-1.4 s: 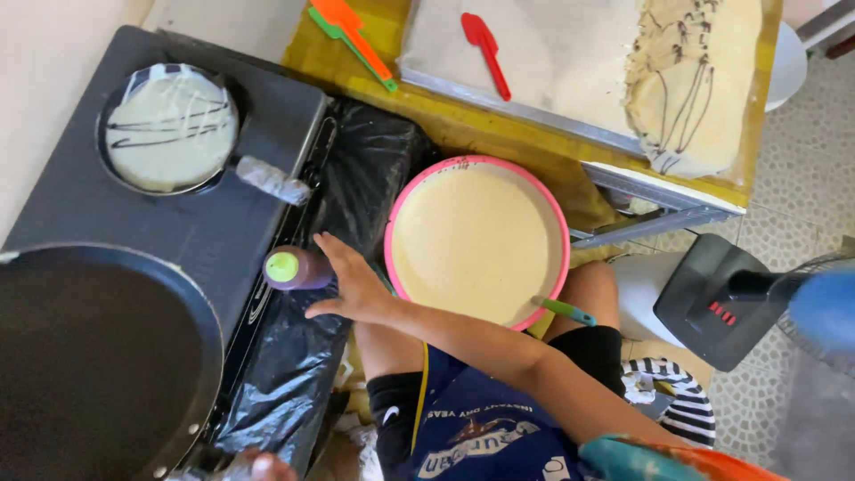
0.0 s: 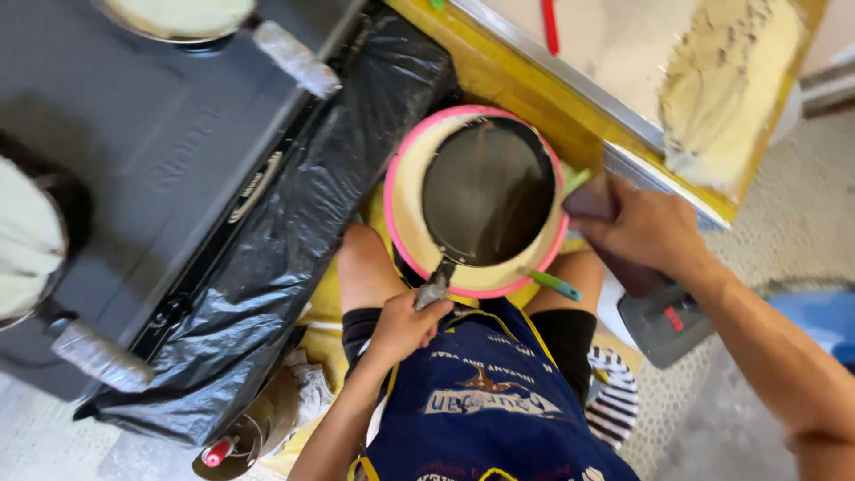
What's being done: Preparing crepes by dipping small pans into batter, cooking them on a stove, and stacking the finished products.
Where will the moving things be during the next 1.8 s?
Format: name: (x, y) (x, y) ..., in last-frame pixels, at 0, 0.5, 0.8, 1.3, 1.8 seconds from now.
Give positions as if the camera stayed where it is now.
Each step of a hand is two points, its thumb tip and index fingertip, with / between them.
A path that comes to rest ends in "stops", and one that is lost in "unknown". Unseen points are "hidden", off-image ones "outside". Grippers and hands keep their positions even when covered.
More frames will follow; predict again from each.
black crepe pan: (488, 191) (214, 193) (396, 189) (607, 289) (628, 299)
chocolate sauce squeeze bottle with green cap: (612, 230) (406, 182) (299, 157) stops
left hand: (449, 304)/(434, 318) (299, 349)/(300, 380) (384, 334)/(370, 356) (515, 360)/(498, 354) (539, 354)/(525, 351)
right hand: (570, 228)/(600, 184) (315, 179)/(330, 130) (482, 135)/(479, 109) (730, 309)/(734, 287) (622, 431)/(641, 421)

